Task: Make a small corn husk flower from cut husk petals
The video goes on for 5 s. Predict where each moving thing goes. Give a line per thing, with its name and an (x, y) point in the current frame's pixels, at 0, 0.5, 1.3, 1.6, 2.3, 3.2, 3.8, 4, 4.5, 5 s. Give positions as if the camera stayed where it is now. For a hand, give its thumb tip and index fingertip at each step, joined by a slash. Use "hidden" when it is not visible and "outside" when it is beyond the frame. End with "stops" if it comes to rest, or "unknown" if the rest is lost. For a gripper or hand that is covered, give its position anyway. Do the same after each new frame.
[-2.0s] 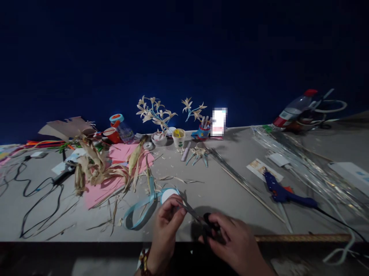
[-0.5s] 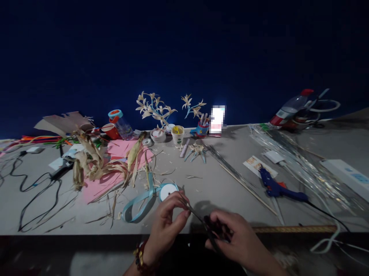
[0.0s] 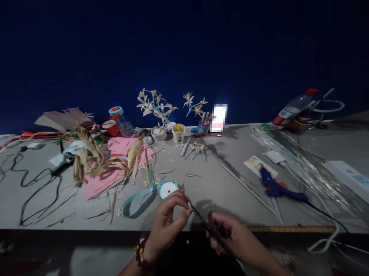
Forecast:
black-handled scissors: (208, 227) (208, 227) (226, 194) stops
small corn husk petal: (190, 207) (190, 208) (189, 204) (190, 194) (183, 187) hidden hidden hidden hidden hidden
left hand: (190, 209)/(189, 213) (190, 208)/(189, 213) (190, 203)/(188, 206) (190, 194)/(188, 197) (182, 187)/(184, 181) (177, 146)/(178, 148) (160, 152)/(158, 154) (147, 172)/(146, 177) (165, 206)/(171, 198) (152, 203)/(158, 198)
right hand: (206, 240)/(211, 236) (202, 237)/(214, 236) (232, 200)/(234, 201) (198, 200)/(197, 196) (189, 191)/(188, 193) (199, 186)/(195, 182) (200, 190)/(199, 193) (201, 191)/(200, 196) (189, 199)/(188, 204) (178, 185)/(178, 188)

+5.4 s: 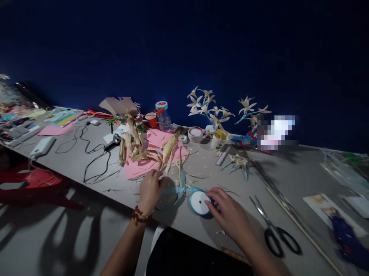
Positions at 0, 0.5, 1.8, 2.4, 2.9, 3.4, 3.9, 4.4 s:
black-handled scissors: (273, 229) (273, 229) (273, 229) (273, 229) (273, 229) (273, 229) (274, 235) (266, 237)
narrow corn husk strip: hidden hidden (199, 189) (205, 190) (224, 204) (224, 207) (224, 199) (229, 203)
left hand: (164, 177)/(164, 176) (179, 180)/(180, 178) (201, 190)/(198, 195) (208, 197)/(206, 198) (222, 213)/(218, 222) (224, 211)/(218, 213) (226, 203)/(220, 207) (229, 202)/(226, 207)
right hand: (208, 200)/(206, 198) (217, 204)/(214, 204) (207, 203)/(210, 210) (213, 203)/(213, 210) (224, 207)/(220, 206) (228, 200)/(229, 207) (285, 246)/(290, 247) (278, 247)/(263, 240)

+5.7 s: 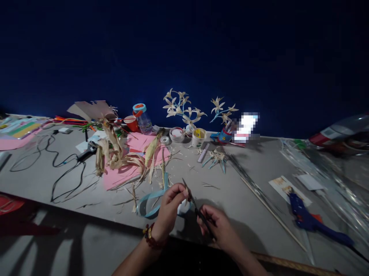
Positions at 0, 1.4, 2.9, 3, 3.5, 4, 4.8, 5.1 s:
black-handled scissors: (198, 210) (216, 203) (230, 204) (224, 199) (221, 193) (213, 215) (211, 216) (215, 211)
narrow corn husk strip: (187, 195) (196, 198) (207, 213) (208, 216) (207, 214) (203, 207) (202, 205) (201, 204)
left hand: (187, 191)/(186, 198) (196, 195)/(196, 201) (206, 209)/(201, 211) (208, 214)/(204, 215) (208, 209)/(203, 215) (203, 201)/(200, 209) stops
right hand: (194, 214)/(204, 223) (205, 217)/(212, 210) (212, 217)/(215, 206) (207, 214)/(210, 200) (203, 205)/(209, 195) (207, 228)/(212, 226) (203, 229)/(214, 233) unknown

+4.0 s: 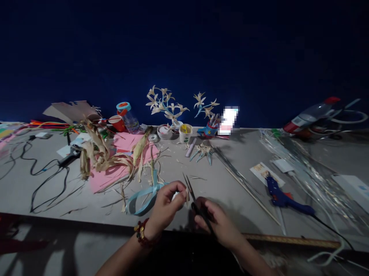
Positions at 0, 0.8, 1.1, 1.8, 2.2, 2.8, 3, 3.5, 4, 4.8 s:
black-handled scissors: (196, 203) (193, 204) (197, 198) (205, 185) (208, 183) (208, 187) (208, 188) (198, 206) (194, 208) (195, 209)
narrow corn husk strip: (187, 196) (186, 195) (184, 194) (190, 205) (192, 196) (190, 200) (192, 201) (187, 196) stops
left hand: (186, 191)/(184, 199) (185, 191)/(183, 198) (184, 190)/(181, 198) (187, 196)/(186, 202) (184, 197)/(185, 199) (188, 200)/(187, 199) (191, 201)/(189, 203) (187, 192)/(184, 194) stops

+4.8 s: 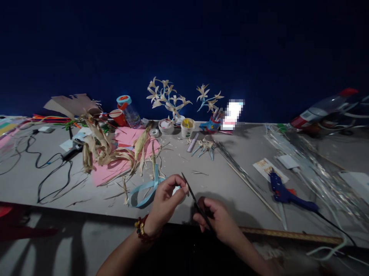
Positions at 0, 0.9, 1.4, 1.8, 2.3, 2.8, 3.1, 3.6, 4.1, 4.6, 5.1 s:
black-handled scissors: (197, 203) (207, 213) (236, 194) (236, 195) (240, 197) stops
narrow corn husk strip: (187, 189) (187, 194) (186, 188) (191, 192) (197, 199) (193, 195) (196, 194) (190, 199) stops
left hand: (188, 186)/(185, 190) (191, 199)/(187, 200) (187, 187)/(184, 189) (193, 191)/(188, 193) (196, 193)/(191, 196) (177, 192)/(178, 186) (181, 192)/(181, 192) (184, 197)/(183, 197) (188, 198)/(186, 201) (189, 197)/(185, 199) (186, 193)/(183, 196)
right hand: (189, 214)/(203, 216) (201, 230)/(217, 223) (233, 196)/(243, 199) (234, 198)/(245, 205) (202, 205)/(202, 202) (195, 198)/(198, 205) (198, 198)/(200, 205) (193, 200)/(193, 205) (192, 201)/(192, 202) (199, 202)/(196, 206) (200, 203)/(197, 200)

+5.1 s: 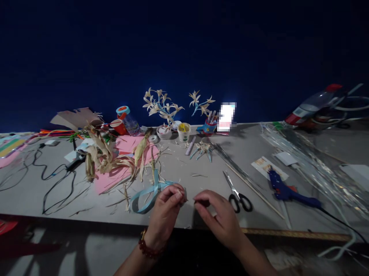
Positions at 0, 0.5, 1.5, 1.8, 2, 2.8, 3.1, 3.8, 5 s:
narrow corn husk strip: (186, 200) (185, 196) (187, 199) (191, 201) (192, 199) (193, 198) (196, 194) (199, 193) (200, 193)
left hand: (181, 194)/(179, 197) (184, 196)/(182, 198) (183, 194)/(182, 194) (183, 200)/(190, 197) (186, 198)/(189, 201) (188, 198)/(188, 202) (188, 193)/(191, 198) (197, 195)/(199, 201) (193, 197)/(197, 204)
right hand: (196, 203)/(193, 200) (189, 197)/(188, 199) (191, 202)/(191, 208) (193, 199)/(196, 211) (196, 199)/(194, 203) (198, 197)/(197, 204) (203, 192)/(204, 200) (204, 194)/(201, 200) (215, 188)/(212, 190)

